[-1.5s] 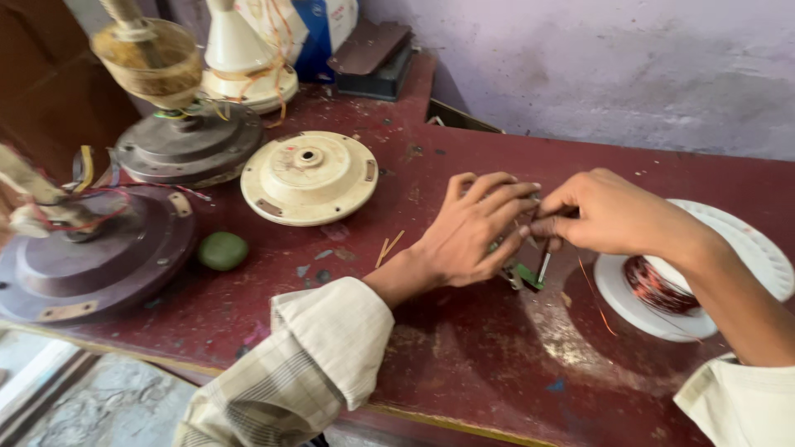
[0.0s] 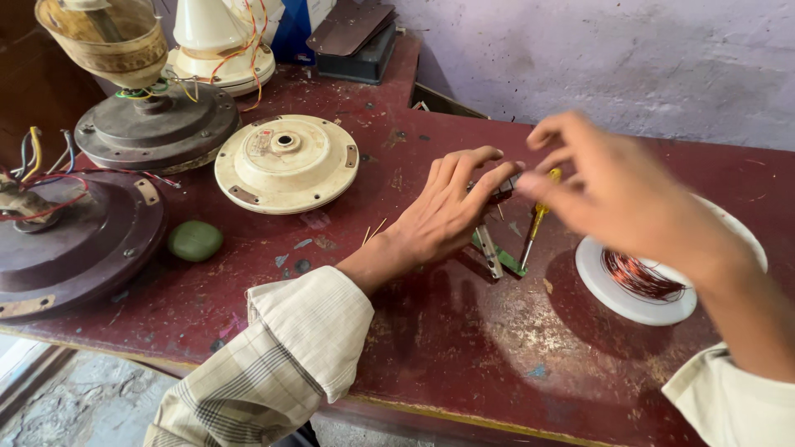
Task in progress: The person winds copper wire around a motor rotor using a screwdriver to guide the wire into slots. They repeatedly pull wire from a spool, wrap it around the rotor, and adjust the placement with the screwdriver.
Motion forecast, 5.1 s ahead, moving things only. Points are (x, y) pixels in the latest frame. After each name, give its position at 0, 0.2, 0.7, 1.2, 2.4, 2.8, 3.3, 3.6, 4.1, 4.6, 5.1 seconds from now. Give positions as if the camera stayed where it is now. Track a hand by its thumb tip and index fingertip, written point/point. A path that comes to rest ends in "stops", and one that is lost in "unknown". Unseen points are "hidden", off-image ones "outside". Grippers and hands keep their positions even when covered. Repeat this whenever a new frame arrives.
strand of copper wire: hidden hidden (528, 178) hidden (554, 134) (526, 172) (515, 255) (513, 238) (517, 254) (535, 299) (534, 296)
left hand: (479, 202)/(513, 160) (477, 205)/(502, 159) (488, 204)/(481, 183) (485, 207)/(486, 172) (486, 207)/(488, 177) (484, 208)/(485, 173) (466, 214)/(483, 174) (474, 214)/(493, 172) (462, 211)/(479, 175) (469, 213)/(475, 174) (470, 212)/(479, 180)
right hand: (526, 185)/(535, 142) (502, 207)/(530, 170) (535, 175)/(525, 184) (497, 228)/(496, 218) (596, 110)/(592, 111) (551, 189)/(514, 166) (550, 290)/(552, 295) (531, 265)/(517, 260) (545, 278)/(531, 266) (595, 379)/(613, 380) (609, 355)/(618, 363)

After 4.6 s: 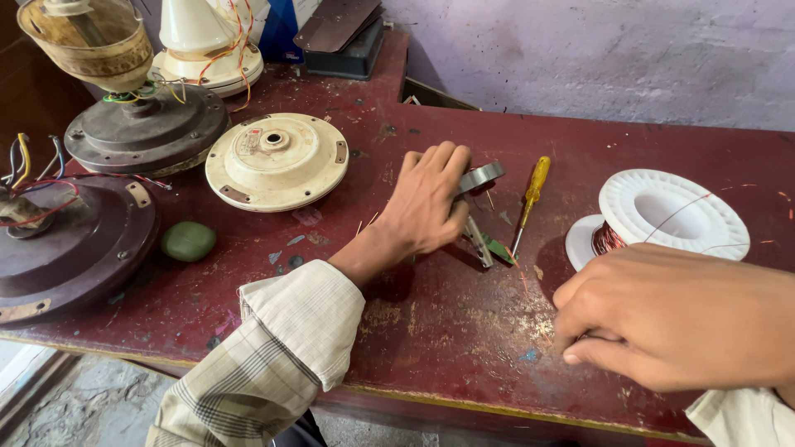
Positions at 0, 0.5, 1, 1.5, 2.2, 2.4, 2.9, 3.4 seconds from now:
metal motor rotor with shaft: (476, 183) (472, 186) (445, 177) (458, 179) (473, 177) (475, 178) (459, 186) (459, 186)
white spool of copper wire: (652, 231) (652, 231) (652, 231) (652, 231) (650, 238) (651, 231) (593, 160) (572, 109)
strand of copper wire: (522, 286) (521, 282) (515, 282) (514, 282) (490, 246) (490, 246) hidden hidden
left hand: (458, 205)/(463, 166) (460, 204)/(467, 172) (430, 190)/(425, 169) (437, 192)/(433, 156) (441, 200)/(459, 151) (441, 193)/(458, 150) (533, 69)/(544, 48) (504, 8)/(489, 54)
right hand: (583, 363)/(601, 362) (596, 338)/(606, 346) (588, 324)/(595, 327) (573, 319)/(581, 313) (678, 199)/(668, 165) (664, 200)/(649, 172) (677, 130)/(657, 128) (683, 80)/(699, 18)

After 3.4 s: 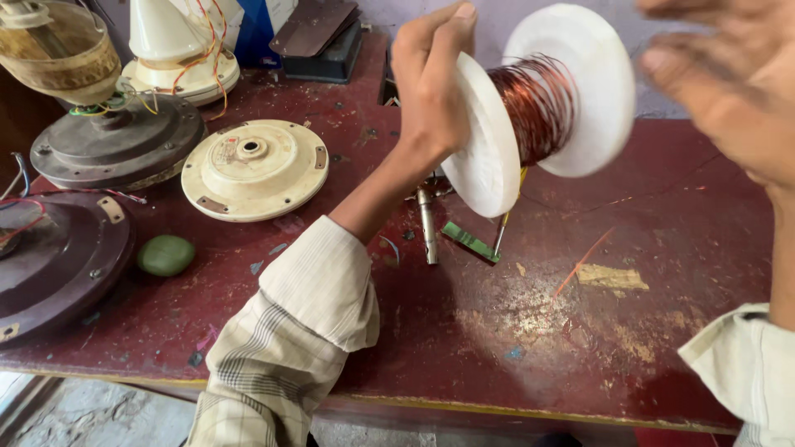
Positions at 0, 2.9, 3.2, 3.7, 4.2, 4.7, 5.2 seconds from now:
white spool of copper wire: (532, 112) hidden (416, 137) (456, 205) (476, 53) (545, 151) (521, 272)
right hand: (636, 80)/(647, 19) (515, 218)/(549, 234) (564, 109)/(566, 135) (582, 115)/(564, 119) (502, 144)/(484, 138) (717, 106)/(541, 51) (572, 312)/(521, 244)

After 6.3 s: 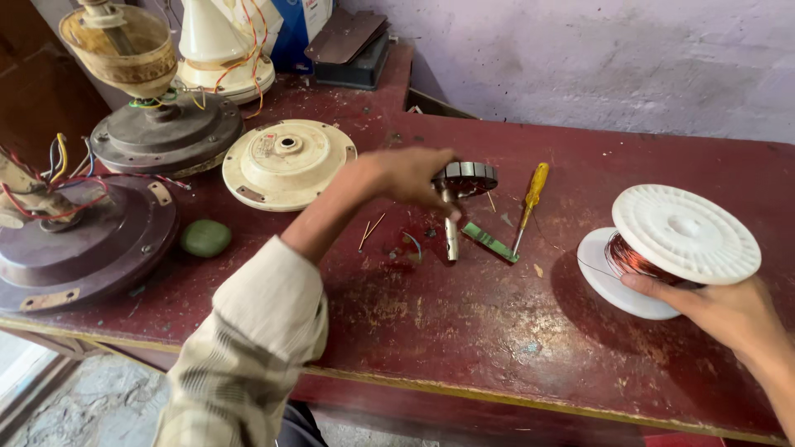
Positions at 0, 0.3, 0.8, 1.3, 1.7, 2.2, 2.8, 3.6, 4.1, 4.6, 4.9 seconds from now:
metal motor rotor with shaft: (462, 180) (464, 177) (467, 176) (467, 174) (474, 177) (468, 175) (477, 172) (469, 176) (462, 177) (462, 175) (462, 166)
white spool of copper wire: (665, 251) (656, 225) stops
left hand: (466, 204)/(464, 149) (467, 191)/(451, 164) (466, 190)/(458, 157) (471, 189)/(462, 159) (469, 190)/(466, 156) (467, 191)/(461, 140) (470, 195)/(466, 152) (471, 191)/(460, 163) (469, 187)/(465, 163) (457, 190)/(454, 171) (461, 182)/(454, 160)
right hand: (634, 289)/(662, 249) (639, 334)/(661, 293) (480, 198)/(502, 146) (499, 185)/(502, 191) (495, 150)/(489, 158) (482, 148)/(480, 158) (514, 271)/(497, 282) (491, 190)/(512, 201) (485, 207)/(495, 213) (472, 184)/(461, 160) (475, 179)/(466, 153)

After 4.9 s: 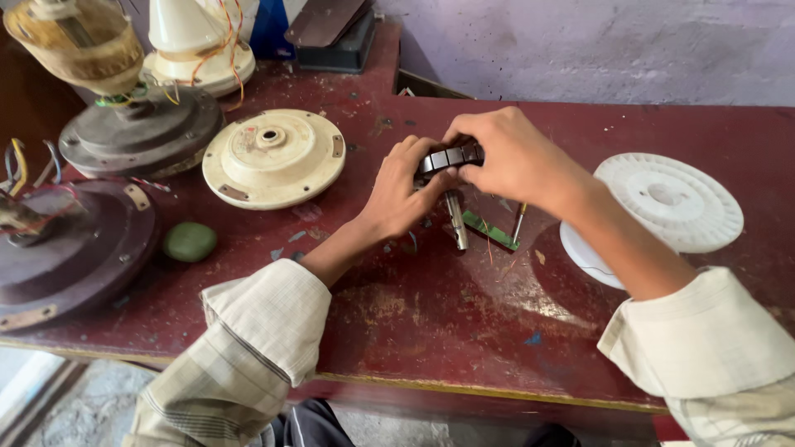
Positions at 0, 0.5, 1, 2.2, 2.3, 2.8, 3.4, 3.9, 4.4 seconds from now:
yellow-handled screwdriver: (520, 216) (536, 189) (520, 186) (602, 92) (578, 118) (530, 175) (580, 86) (511, 133) (494, 124)
left hand: (450, 177)/(442, 153) (464, 186)/(453, 153) (462, 185)/(452, 152) (462, 189)/(450, 153) (461, 189)/(450, 151) (456, 189)/(448, 150) (460, 189)/(449, 150) (458, 189)/(449, 149) (454, 189)/(448, 150)
right hand: (465, 173)/(455, 146) (523, 210)/(545, 209) (529, 219)/(544, 219) (521, 136)/(505, 164) (497, 155)/(485, 173) (459, 205)/(469, 162) (515, 98)/(485, 153) (472, 147)/(469, 172) (466, 133)/(470, 170)

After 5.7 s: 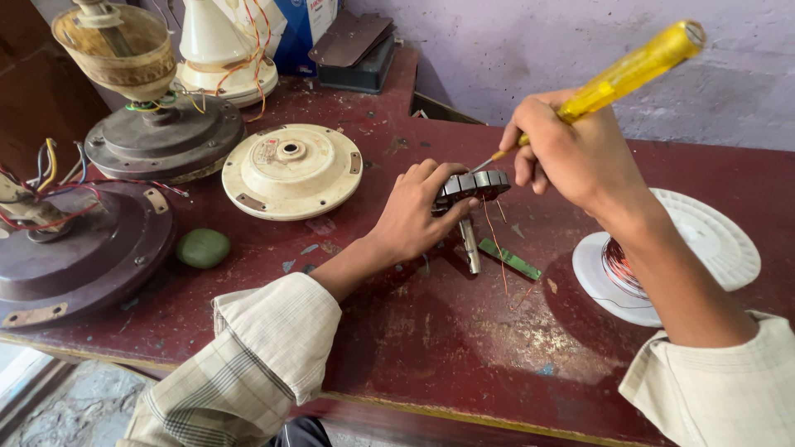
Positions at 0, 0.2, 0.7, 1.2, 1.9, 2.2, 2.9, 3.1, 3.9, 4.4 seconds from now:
metal motor rotor with shaft: (472, 189) (473, 189) (467, 189) (462, 188) (463, 188) (464, 188) (472, 189) (472, 189) (457, 192) (452, 191)
yellow-handled screwdriver: (581, 104) (569, 105) (518, 125) (513, 128) (525, 121) (517, 126) (544, 121) (622, 81) (591, 169) (550, 171)
right hand: (524, 110)/(508, 148) (518, 112)/(504, 150) (474, 139)/(485, 164) (474, 131)/(491, 155) (487, 119)/(479, 165) (479, 125)/(473, 167) (491, 123)/(489, 152) (574, 56)/(542, 116) (543, 203)/(514, 190) (508, 205)/(484, 200)

